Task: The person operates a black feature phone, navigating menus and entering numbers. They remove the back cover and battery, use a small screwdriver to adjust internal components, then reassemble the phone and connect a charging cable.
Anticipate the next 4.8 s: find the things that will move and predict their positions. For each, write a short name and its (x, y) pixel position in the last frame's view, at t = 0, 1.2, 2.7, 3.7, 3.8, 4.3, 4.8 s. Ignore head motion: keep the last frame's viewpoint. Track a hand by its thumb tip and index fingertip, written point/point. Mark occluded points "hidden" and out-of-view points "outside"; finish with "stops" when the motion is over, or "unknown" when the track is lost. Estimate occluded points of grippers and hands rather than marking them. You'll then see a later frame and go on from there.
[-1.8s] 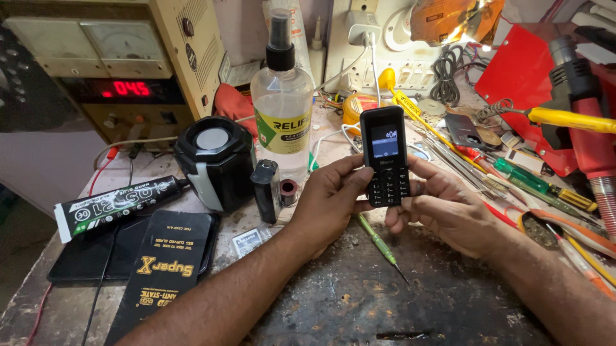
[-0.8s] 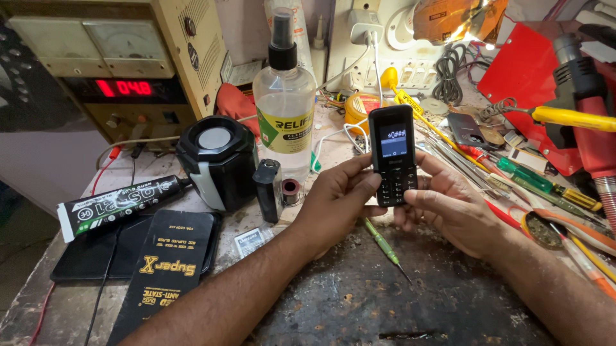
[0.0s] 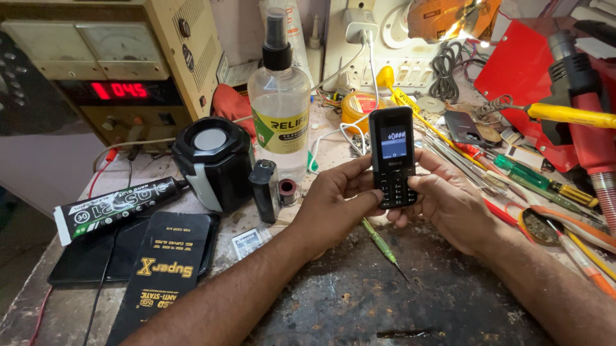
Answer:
left hand: (377, 197)/(384, 155) (376, 192)/(383, 151) (382, 200)/(380, 147) stops
right hand: (415, 178)/(390, 157) (412, 187)/(386, 156) (413, 189)/(388, 156) (414, 195)/(390, 154) (414, 194)/(387, 153) (397, 202)/(384, 158) (400, 201)/(383, 157)

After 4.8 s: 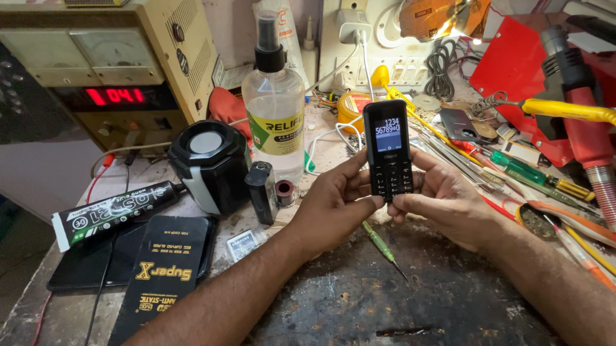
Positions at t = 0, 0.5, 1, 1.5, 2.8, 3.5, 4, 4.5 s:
black feature phone: (388, 151) (390, 151) (392, 153) (388, 162) (390, 162) stops
left hand: (378, 204)/(374, 142) (380, 203)/(383, 148) (381, 207)/(384, 149) (373, 184)/(376, 154) (375, 197)/(379, 152) stops
right hand: (396, 199)/(379, 156) (407, 197)/(383, 166) (415, 177)/(386, 159) (401, 186)/(381, 166) (397, 190)/(381, 170) (400, 182)/(382, 167) stops

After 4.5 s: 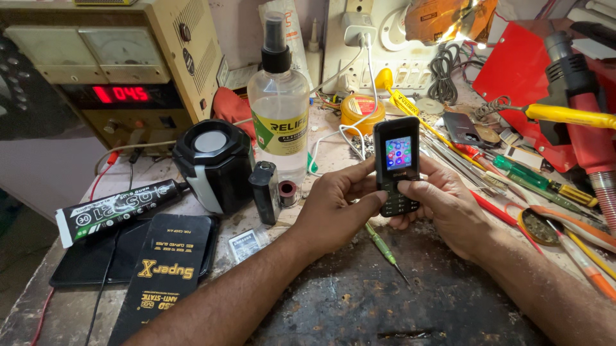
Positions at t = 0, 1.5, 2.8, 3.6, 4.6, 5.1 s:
right hand: (403, 182)/(386, 165) (406, 186)/(384, 168) (400, 188)/(386, 169) (420, 177)/(392, 166) (414, 187)/(385, 167) (415, 186)/(387, 163)

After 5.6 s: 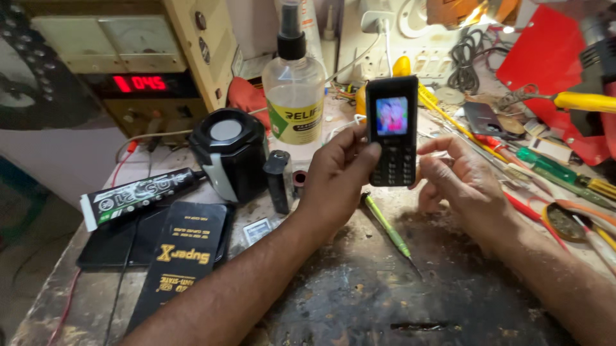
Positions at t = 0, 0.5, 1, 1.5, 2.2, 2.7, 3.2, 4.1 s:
black feature phone: (392, 132) (360, 141) (348, 147) (381, 209) (387, 230) stops
small green screwdriver: (391, 232) (391, 232) (395, 228) (437, 172) (438, 173) (436, 179) (438, 177) (468, 181)
left hand: (377, 148)/(382, 130) (373, 144)/(367, 148) (332, 144)/(356, 146) (377, 191)/(366, 162) (401, 180)/(404, 190) (403, 172)/(398, 194) (397, 178)/(393, 185) (411, 176)/(413, 182)
right hand: (424, 160)/(416, 154) (390, 208)/(382, 182) (366, 243)/(367, 231) (410, 178)/(411, 184) (413, 181)/(409, 176) (409, 184)/(408, 179) (417, 180)/(425, 177) (421, 187)/(421, 172)

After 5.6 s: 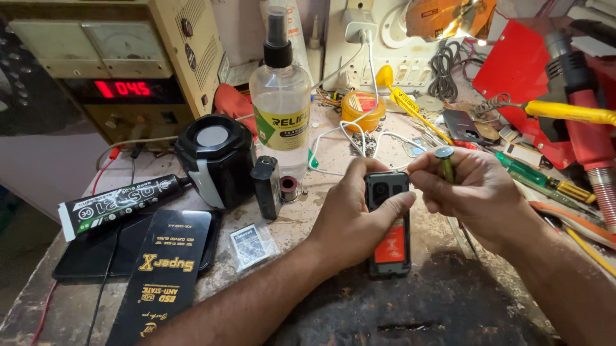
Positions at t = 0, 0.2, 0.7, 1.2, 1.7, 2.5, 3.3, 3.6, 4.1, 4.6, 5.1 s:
black feature phone: (389, 225) (387, 228) (388, 229) (389, 242) (388, 242) (387, 245) (381, 245) (381, 246) (377, 247) (377, 246) (371, 243)
small green screwdriver: (449, 175) (449, 176) (454, 180) (443, 174) (461, 161) (452, 169) (438, 167) (427, 166) (430, 169) (427, 172) (441, 184)
left hand: (407, 198)/(385, 179) (404, 197)/(407, 177) (406, 205)/(412, 176) (403, 208)/(413, 186) (398, 209)/(410, 189) (401, 210)/(410, 192) (393, 209)/(401, 194) (393, 209)/(400, 194) (393, 211)/(401, 197) (394, 209)/(401, 195) (397, 211)/(383, 194)
right hand: (420, 177)/(413, 174) (418, 182)/(413, 176) (421, 188)/(414, 176) (421, 181)/(415, 169) (458, 160)/(526, 111) (443, 181)/(503, 147) (415, 182)/(477, 145) (416, 186)/(467, 147) (418, 184)/(472, 144) (410, 189)/(474, 151) (410, 205)/(413, 194)

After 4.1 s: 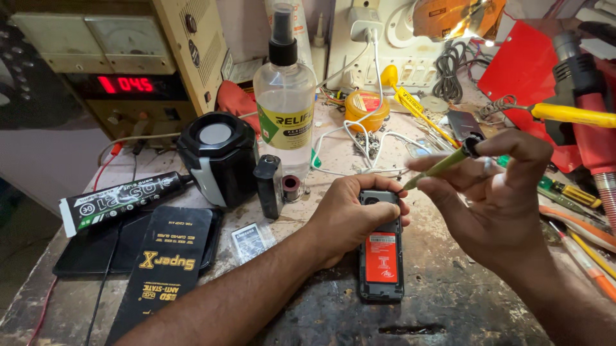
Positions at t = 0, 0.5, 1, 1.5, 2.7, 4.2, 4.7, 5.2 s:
small green screwdriver: (436, 168) (432, 171) (445, 184) (451, 182) (441, 183) (480, 167) (452, 174) (444, 179)
left hand: (397, 209)/(405, 196) (397, 208)/(405, 194) (401, 210)/(387, 193) (395, 218)/(379, 186) (400, 223)/(403, 205) (397, 218)/(400, 198) (397, 218)/(402, 200) (394, 217)/(399, 205)
right hand: (423, 183)/(479, 144) (415, 188)/(480, 151) (413, 204)/(417, 194) (418, 201)/(422, 196) (416, 193)/(407, 193) (452, 175)/(466, 139) (434, 184)/(492, 144) (422, 186)/(466, 156)

